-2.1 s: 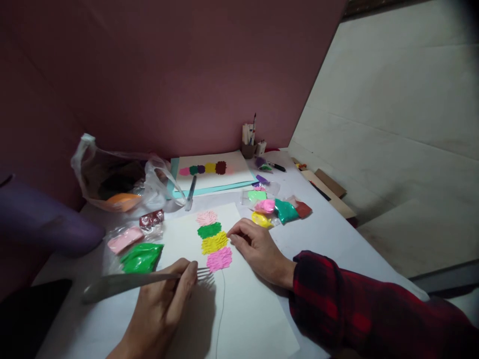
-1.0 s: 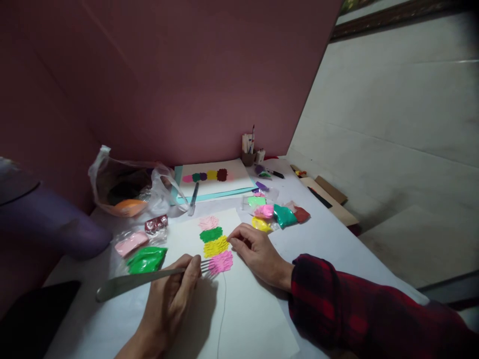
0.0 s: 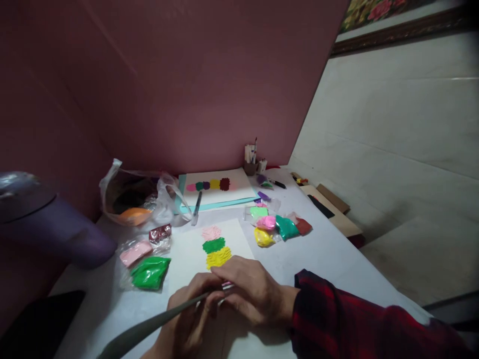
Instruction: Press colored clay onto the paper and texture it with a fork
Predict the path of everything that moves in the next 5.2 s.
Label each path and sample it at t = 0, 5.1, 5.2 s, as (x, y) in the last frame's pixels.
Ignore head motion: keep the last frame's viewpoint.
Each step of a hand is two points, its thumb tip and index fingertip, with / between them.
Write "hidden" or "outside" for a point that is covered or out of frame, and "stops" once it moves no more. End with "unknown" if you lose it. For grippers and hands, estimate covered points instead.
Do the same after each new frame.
metal fork: (174, 312) (236, 234) (236, 234)
right hand: (226, 301)/(211, 275) (296, 182)/(288, 184) (284, 195)/(278, 198)

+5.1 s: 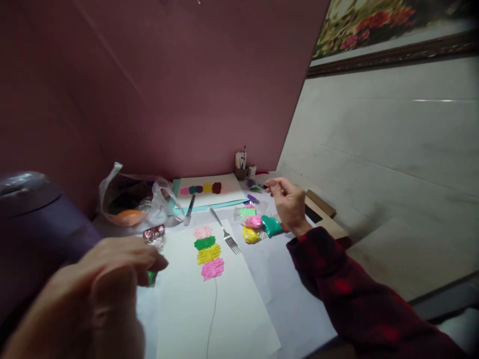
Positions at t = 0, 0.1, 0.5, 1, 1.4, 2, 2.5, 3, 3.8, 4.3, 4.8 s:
bag of bright pink clay: (254, 221) (254, 221) (254, 220) (245, 224) (229, 261) (229, 258) (228, 259) (229, 264) (231, 270) (231, 261) (232, 259)
right hand: (274, 183)/(269, 185) (267, 195)/(263, 199) (253, 228)/(250, 215) (243, 232)/(243, 226) (226, 283)/(224, 264) (229, 277)/(225, 260) (228, 276)/(225, 261) (226, 284)/(225, 267) (225, 290)/(227, 274) (228, 281)/(226, 267) (230, 274)/(227, 263)

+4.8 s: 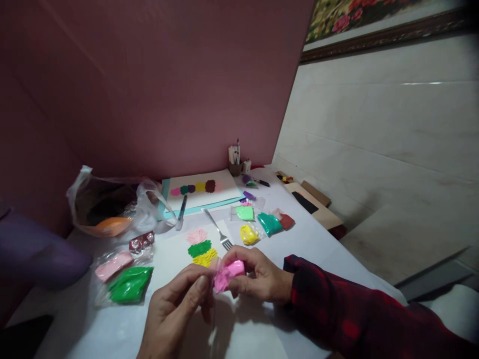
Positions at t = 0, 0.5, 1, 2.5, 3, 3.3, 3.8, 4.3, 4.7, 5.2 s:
bag of bright pink clay: (228, 273) (228, 274) (228, 271) (217, 273) (220, 277) (221, 279) (232, 272) (223, 269) (221, 273) (227, 283)
left hand: (208, 280)/(217, 285) (208, 279)/(219, 282) (212, 286)/(219, 281) (210, 305)/(220, 311) (206, 312)/(218, 319) (204, 315)/(227, 302) (214, 308)/(228, 282) (206, 297)/(218, 277) (212, 296)/(222, 271) (216, 299)/(229, 278)
right hand: (227, 290)/(223, 274) (229, 288)/(223, 276) (227, 285)/(223, 273) (229, 297)/(234, 315) (237, 303)/(242, 319) (238, 301)/(243, 319) (233, 318)/(240, 334) (228, 277)/(224, 256) (227, 278)/(225, 269) (222, 271)/(224, 274)

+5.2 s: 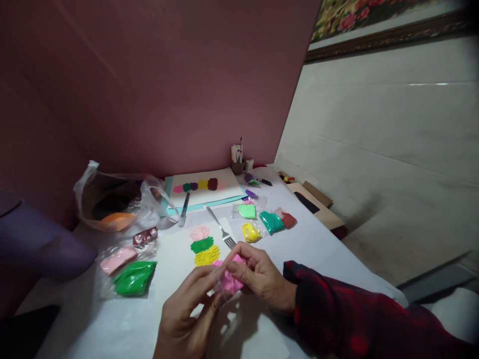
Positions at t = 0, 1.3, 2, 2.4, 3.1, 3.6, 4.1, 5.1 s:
bag of bright pink clay: (231, 277) (233, 279) (233, 288) (245, 327) (230, 293) (232, 286) (236, 279) (224, 275)
left hand: (219, 293)/(233, 272) (221, 297)/(233, 273) (217, 299)/(227, 289) unknown
right hand: (227, 266)/(228, 269) (231, 271)/(228, 265) (232, 295)/(226, 275) (239, 336)/(236, 318) (243, 310)/(240, 288) (238, 294)/(240, 287) (235, 285)/(235, 277) (225, 298)/(226, 264)

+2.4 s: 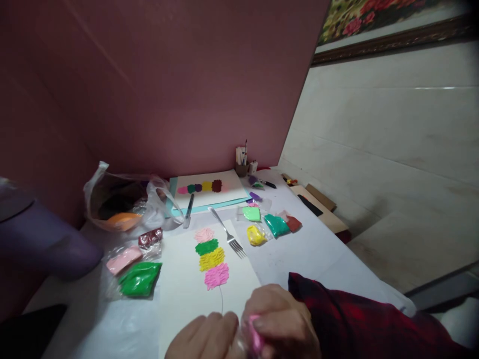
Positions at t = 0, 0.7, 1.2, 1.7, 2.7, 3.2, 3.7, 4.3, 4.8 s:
bag of bright pink clay: (252, 333) (238, 297) (240, 290) (243, 283) (231, 278) (231, 276) (234, 280) (234, 283) (233, 291)
right hand: (246, 342)/(243, 323) (252, 315)/(249, 293) (246, 299)/(249, 292) (243, 289)/(243, 281) (233, 302)/(233, 267) (232, 291)/(230, 263) (231, 299)/(229, 273) (235, 301)/(230, 274) (232, 305)/(226, 287)

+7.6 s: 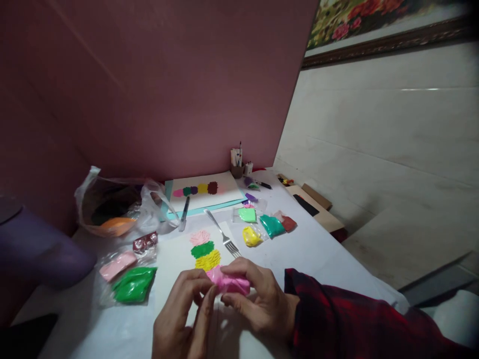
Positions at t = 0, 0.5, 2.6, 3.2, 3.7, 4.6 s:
left hand: (212, 291)/(218, 292) (213, 290)/(213, 294) (219, 304)/(226, 296) (210, 286)/(207, 276) (213, 290)/(214, 308) (215, 285)/(213, 302)
right hand: (226, 301)/(223, 274) (225, 292)/(222, 273) (232, 305)/(222, 290) (221, 292)/(218, 287) (224, 308)/(222, 291) (224, 292)/(221, 282)

